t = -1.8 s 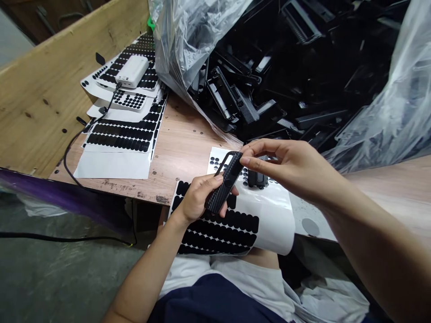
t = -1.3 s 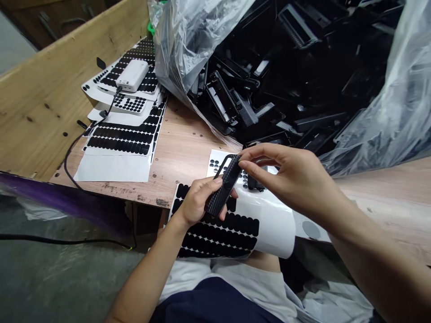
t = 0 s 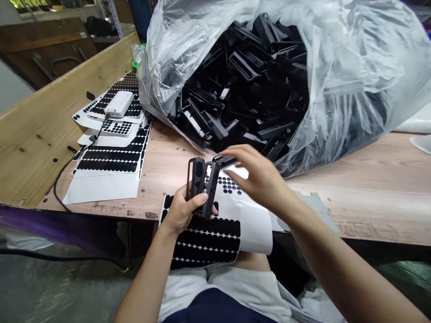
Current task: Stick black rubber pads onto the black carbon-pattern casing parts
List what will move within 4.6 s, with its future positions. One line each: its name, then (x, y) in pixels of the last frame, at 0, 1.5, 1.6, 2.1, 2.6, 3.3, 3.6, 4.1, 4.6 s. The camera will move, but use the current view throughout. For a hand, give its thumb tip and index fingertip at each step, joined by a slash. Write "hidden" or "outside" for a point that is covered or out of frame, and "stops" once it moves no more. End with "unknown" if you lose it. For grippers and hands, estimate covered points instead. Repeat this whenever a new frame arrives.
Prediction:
black carbon-pattern casing: (196, 182) (188, 178) stops
black carbon-pattern casing: (208, 190) (201, 183) (201, 183) (203, 184) (205, 185) stops
left hand: (211, 190)/(207, 188) (201, 182)/(203, 182) (201, 183)/(202, 182) (202, 183)/(204, 182) (200, 183)/(207, 184) (200, 184)/(208, 185) stops
right hand: (229, 172)/(219, 167) (199, 180)/(209, 183) (199, 181)/(210, 183) (216, 194)/(220, 199) (217, 165)/(223, 171) (212, 165)/(218, 170) (213, 165)/(217, 168) (216, 166)/(218, 169) (229, 156)/(226, 153)

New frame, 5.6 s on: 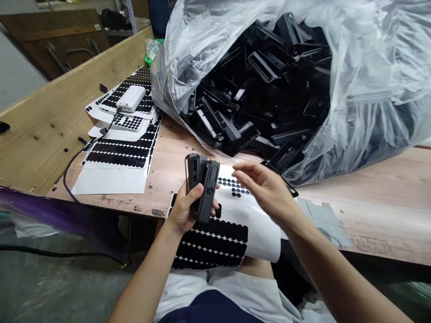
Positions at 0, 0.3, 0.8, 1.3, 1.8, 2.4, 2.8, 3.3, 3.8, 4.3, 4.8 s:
black oblong rubber pad: hidden hidden hidden hidden hidden hidden (227, 193) (216, 173) (214, 175) (216, 176) (214, 178)
right hand: (231, 175)/(232, 172) (236, 181)/(234, 184) (220, 180)/(225, 187) (205, 187)/(214, 192) (200, 190)/(215, 194) (222, 175)/(221, 176) (226, 191)/(231, 194) (217, 169)/(222, 177) (213, 171)/(220, 175) (218, 171)/(220, 173) (217, 172)/(226, 145)

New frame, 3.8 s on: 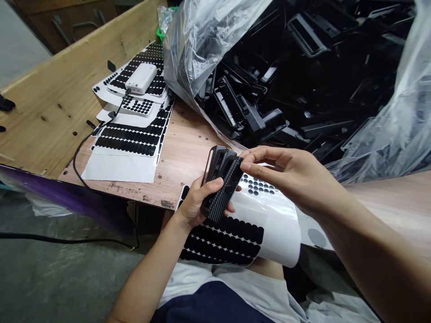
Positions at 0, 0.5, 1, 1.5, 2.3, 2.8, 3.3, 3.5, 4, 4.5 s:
black carbon-pattern casing: (213, 168) (213, 168) (210, 168) (265, 211) hidden hidden hidden hidden hidden hidden
black carbon-pattern casing: (220, 179) (220, 178) (217, 180) (269, 217) hidden hidden hidden hidden hidden hidden
black carbon-pattern casing: (225, 189) (225, 189) (222, 190) (273, 223) hidden hidden hidden hidden hidden hidden
black carbon-pattern casing: (308, 176) (308, 176) (308, 176) (308, 176) (298, 173) (232, 185) (207, 180) (210, 178) stops
black carbon-pattern casing: hidden hidden hidden hidden hidden hidden (253, 127) (273, 153) (267, 195) (231, 183)
left hand: (223, 175)/(232, 180) (224, 177)/(231, 180) (219, 176)/(228, 181) (235, 182)/(233, 178) (224, 170)/(222, 171) (231, 181)/(241, 172) (210, 165)/(215, 165) (216, 168)/(218, 166) (216, 169)/(218, 163) (226, 173)/(224, 165)
right hand: (238, 164)/(242, 170) (241, 165)/(240, 167) (238, 166)/(251, 133) (274, 198)/(265, 169) (302, 179)/(299, 178) (237, 178)/(225, 170) (254, 119)/(256, 115) (285, 136)/(283, 130) (261, 195)/(263, 184) (236, 179)/(237, 174)

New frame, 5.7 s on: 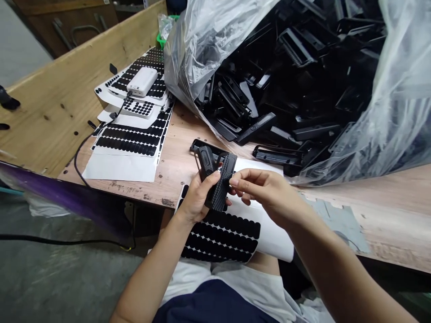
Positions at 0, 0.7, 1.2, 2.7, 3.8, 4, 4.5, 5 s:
left hand: (224, 169)/(222, 167) (224, 170)/(224, 166) (223, 169)/(224, 166) (219, 169)/(223, 172) (220, 172)/(228, 179) stops
right hand: (225, 182)/(232, 189) (223, 180)/(231, 188) (223, 179)/(231, 187) (228, 190)/(240, 188) (237, 166)/(240, 168) stops

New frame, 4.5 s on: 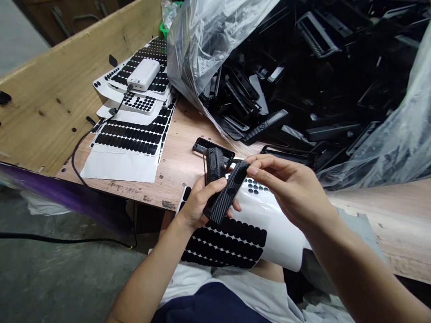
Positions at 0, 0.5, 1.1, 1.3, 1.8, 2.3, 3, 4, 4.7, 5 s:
black carbon-pattern casing: (215, 173) (216, 173) (215, 174) (225, 183) (224, 182) (228, 186) stops
black carbon-pattern casing: (228, 191) (229, 192) (229, 194) (240, 209) (234, 197) (216, 179) (217, 175) stops
left hand: (228, 175)/(234, 181) (229, 176)/(235, 181) (231, 178)/(232, 182) (247, 193)/(238, 185) (233, 174)/(241, 174) (230, 170)/(231, 174) (229, 173)/(230, 167) stops
right hand: (245, 169)/(248, 173) (246, 171)/(249, 173) (242, 169)/(239, 156) (233, 155)/(234, 155) (248, 172)/(243, 174) (254, 189)/(254, 194) (239, 188)/(246, 200) (232, 188)/(241, 198) (229, 190)/(240, 197) (233, 180)/(245, 182)

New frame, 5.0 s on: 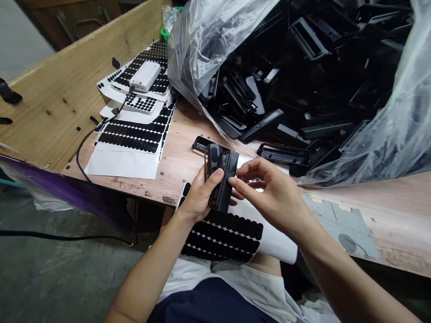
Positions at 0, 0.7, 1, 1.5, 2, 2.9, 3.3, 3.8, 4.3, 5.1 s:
black carbon-pattern casing: (226, 181) (223, 186) (222, 186) (222, 187) (222, 187) (222, 187) (222, 187) (222, 188) (223, 187) (216, 182)
black carbon-pattern casing: (213, 169) (214, 170) (215, 169) (215, 170) (215, 169) (215, 170) (215, 170) (215, 170) (214, 170) (205, 172)
black carbon-pattern casing: (211, 148) (211, 148) (211, 148) (211, 148) (211, 148) (211, 148) (211, 148) (211, 148) (211, 148) (251, 202)
black oblong rubber pad: hidden (243, 172) (233, 166) (232, 167) (232, 167) (231, 167) (231, 168) (232, 169) (233, 169) hidden
left hand: (225, 166)/(226, 164) (221, 167)/(230, 167) (220, 168)/(231, 166) (221, 167)/(231, 167) (223, 167)/(230, 170) (222, 168)/(230, 172) (222, 168)/(230, 170) (225, 168)/(231, 172) (221, 168)/(229, 172) (216, 164)/(219, 165)
right hand: (229, 174)/(241, 176) (249, 162)/(249, 169) (235, 162)/(237, 170) (232, 160)/(235, 169) (230, 162)/(235, 169) (232, 161)/(236, 170) (231, 162)/(235, 168) (238, 164)/(235, 162) (231, 146)/(229, 151) (260, 198)/(234, 181)

